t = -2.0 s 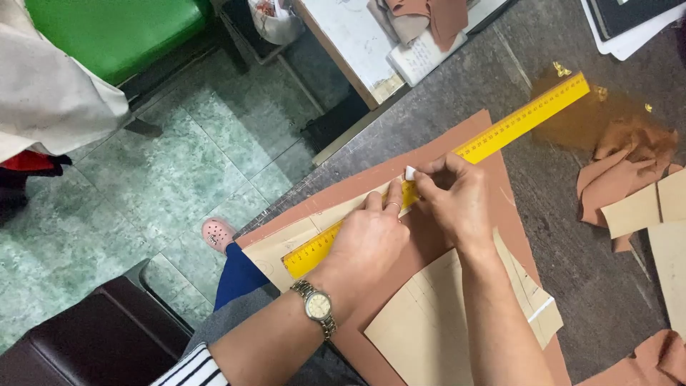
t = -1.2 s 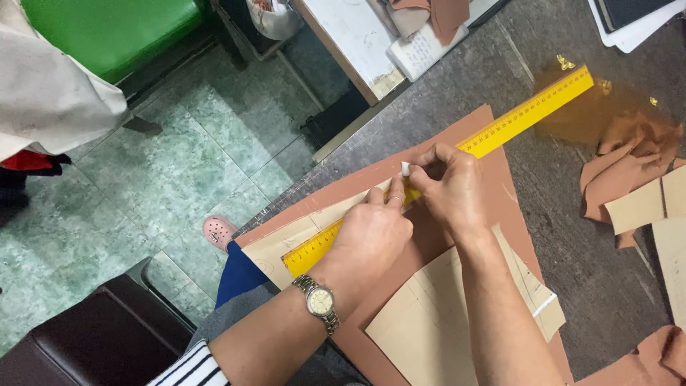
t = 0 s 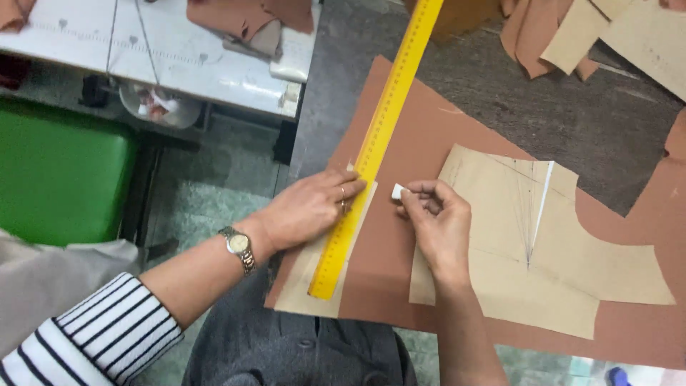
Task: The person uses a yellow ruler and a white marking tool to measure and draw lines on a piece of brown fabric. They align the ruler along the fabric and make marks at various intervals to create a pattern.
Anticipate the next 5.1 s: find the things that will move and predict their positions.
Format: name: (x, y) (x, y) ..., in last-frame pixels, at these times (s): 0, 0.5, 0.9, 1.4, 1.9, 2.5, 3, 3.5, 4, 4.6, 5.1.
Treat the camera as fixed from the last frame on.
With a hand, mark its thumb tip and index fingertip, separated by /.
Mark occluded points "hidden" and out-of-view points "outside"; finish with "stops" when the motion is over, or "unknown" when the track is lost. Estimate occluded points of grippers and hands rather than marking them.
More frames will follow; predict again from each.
white tailor's chalk: (399, 192) (390, 191) (383, 187) (379, 186) (378, 204) (372, 202) (370, 222) (368, 220) (360, 238) (362, 238) (356, 248)
left hand: (341, 199)/(347, 198) (348, 205)/(358, 200) (345, 202)/(364, 194) (344, 202)/(361, 195) (345, 212)/(357, 208) (340, 213)/(358, 208) (341, 234)/(350, 216) (340, 233)/(348, 229) (337, 238)/(350, 230) (333, 251)/(342, 246) (326, 257)/(343, 245)
right hand: (403, 193)/(405, 186) (393, 195)/(397, 189) (388, 189)/(389, 182) (384, 191)/(384, 182) (383, 208)/(385, 201) (379, 208)/(381, 199) (378, 230)/(376, 223) (376, 226)/(376, 218) (369, 249)/(367, 243) (369, 245)/(370, 235) (366, 256)/(362, 251)

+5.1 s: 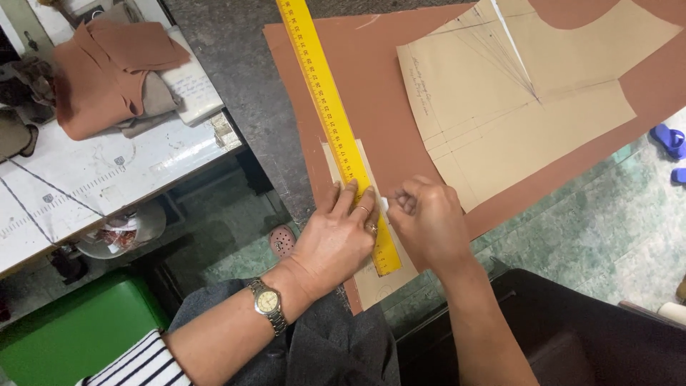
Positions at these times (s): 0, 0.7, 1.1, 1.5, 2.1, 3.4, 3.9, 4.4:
white tailor's chalk: (385, 204) (388, 212) (395, 234) (398, 229) (390, 223) (410, 263) (409, 255) (421, 277)
left hand: (366, 232)/(372, 211) (367, 249)/(376, 236) (372, 249)/(380, 231) (368, 265)/(371, 251) (368, 270)/(376, 247) (369, 279)/(384, 258) (377, 286)/(397, 272) (381, 289)/(397, 273)
right hand: (398, 203)/(392, 202) (398, 213)/(391, 206) (409, 234)/(406, 235) (407, 232)/(402, 225) (399, 226)/(394, 220) (420, 264)/(418, 264) (417, 258)/(418, 260) (430, 279)/(435, 288)

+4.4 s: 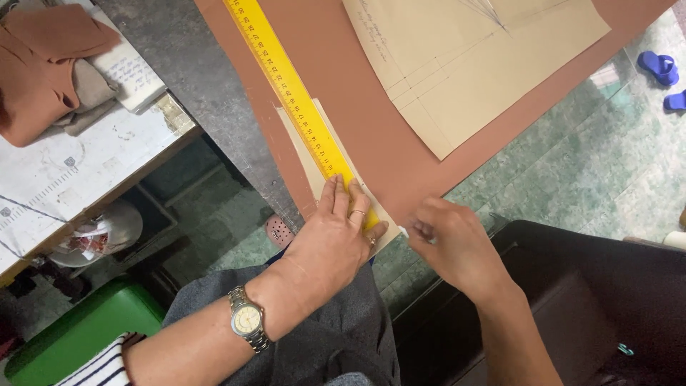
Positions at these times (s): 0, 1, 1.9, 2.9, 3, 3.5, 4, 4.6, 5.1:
white tailor's chalk: (403, 231) (410, 240) (318, 77) (308, 91) (311, 91) (329, 96) (333, 106) (295, 3) hidden
left hand: (364, 249)/(380, 231) (364, 253)/(389, 235) (343, 177)/(323, 127) (337, 162)/(321, 130) (336, 163)/(321, 131) (344, 175)/(326, 124) (350, 169)/(332, 142) (348, 171)/(330, 144) (346, 175)/(329, 138)
right hand: (413, 231)/(419, 239) (418, 242)/(425, 249) (324, 72)/(329, 76) (316, 94)/(313, 95) (322, 91)/(320, 95) (331, 99)/(326, 93) (341, 102)/(332, 95) outside/(284, 6) outside

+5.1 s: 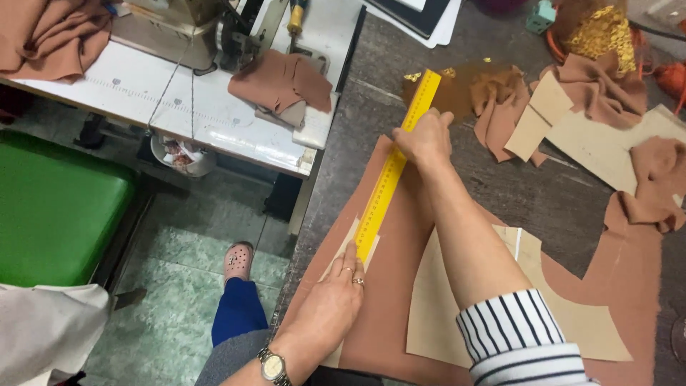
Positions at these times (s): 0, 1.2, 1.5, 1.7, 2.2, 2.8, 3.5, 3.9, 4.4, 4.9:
yellow ruler: (385, 184) (411, 185) (505, 172) (534, 172) (496, 144) (501, 148) stops
white tailor's chalk: hidden hidden hidden hidden hidden (395, 216) (359, 218) (357, 218) (371, 226) (366, 224)
left hand: (345, 289)/(359, 260) (342, 290)/(359, 254) (339, 286)/(359, 253) (339, 287)/(357, 253) (348, 286)/(350, 273) (345, 280)/(359, 256) (360, 270)/(361, 244) (363, 272)/(363, 255) (361, 270)/(364, 246) (361, 267)/(363, 240)
right hand: (394, 130)/(421, 122) (434, 123)/(443, 114) (564, 120)/(583, 114) (615, 164)/(671, 148) (587, 198)/(579, 196) (392, 218)/(398, 219) (364, 223)/(359, 218) (361, 223)/(356, 219) (380, 230)/(374, 226) (373, 229)/(368, 224)

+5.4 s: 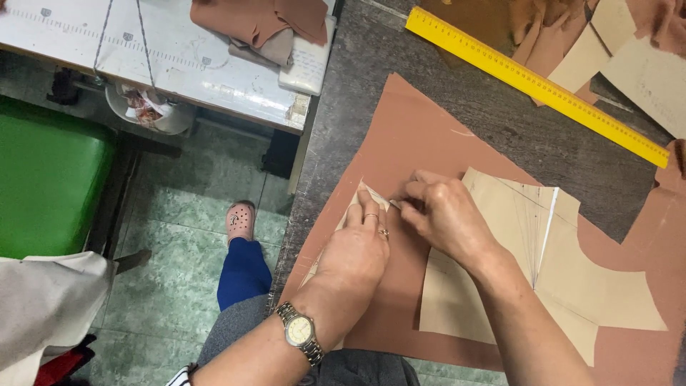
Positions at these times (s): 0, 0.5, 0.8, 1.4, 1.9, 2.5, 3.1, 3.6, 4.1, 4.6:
white tailor's chalk: (394, 203) (385, 198) (382, 198) (430, 224) (455, 271) (421, 291) (432, 303) (407, 296) (380, 287) (385, 287)
narrow beige paper pattern piece: (342, 259) (342, 259) (342, 259) (342, 259) (342, 259) (342, 259) (342, 259) (342, 259) (335, 270) (339, 278)
left hand: (370, 239)/(373, 207) (370, 238)/(379, 205) (368, 237)/(378, 205) (362, 235)/(381, 206) (315, 251)/(301, 243) (301, 379)/(312, 345) (310, 367)/(328, 343) (289, 303)/(297, 293) (291, 273)/(308, 291) (333, 296)/(315, 307)
right hand: (407, 207)/(400, 204) (396, 205)/(390, 200) (391, 205)/(392, 203) (435, 225)/(434, 217) (467, 273)/(468, 268) (426, 297)/(424, 286) (438, 307)/(436, 298) (413, 302)/(411, 291) (385, 294)/(383, 282) (392, 295)/(389, 286)

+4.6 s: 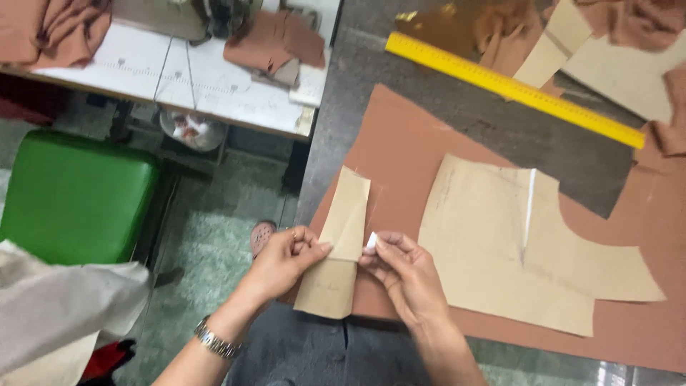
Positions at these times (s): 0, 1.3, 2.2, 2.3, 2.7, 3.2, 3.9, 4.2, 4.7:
yellow ruler: (517, 91) (480, 95) (332, 122) (331, 141) (297, 88) (308, 225) (274, 278) (274, 270) (270, 271)
white tailor's chalk: (373, 240) (508, 287) (566, 261) (505, 272) (369, 290) (423, 367) (385, 330) (388, 349) (376, 341)
narrow beige paper pattern piece: (339, 244) (577, 71) hidden hidden hidden hidden hidden hidden hidden
left hand: (329, 246)/(315, 255) (492, 95)/(496, 72) (377, 136)/(350, 127) (364, 154)/(337, 131) (296, 8)/(301, 12) (334, 265)/(309, 250) (297, 308)/(323, 288) (291, 298)/(316, 276) (287, 299)/(313, 278)
right hand: (379, 246)/(376, 240) (511, 300)/(510, 287) (564, 266)/(570, 263) (504, 280)/(511, 284) (357, 301)/(368, 300) (421, 378)/(423, 379) (378, 335)/(382, 331) (389, 356)/(389, 355) (377, 346)/(382, 342)

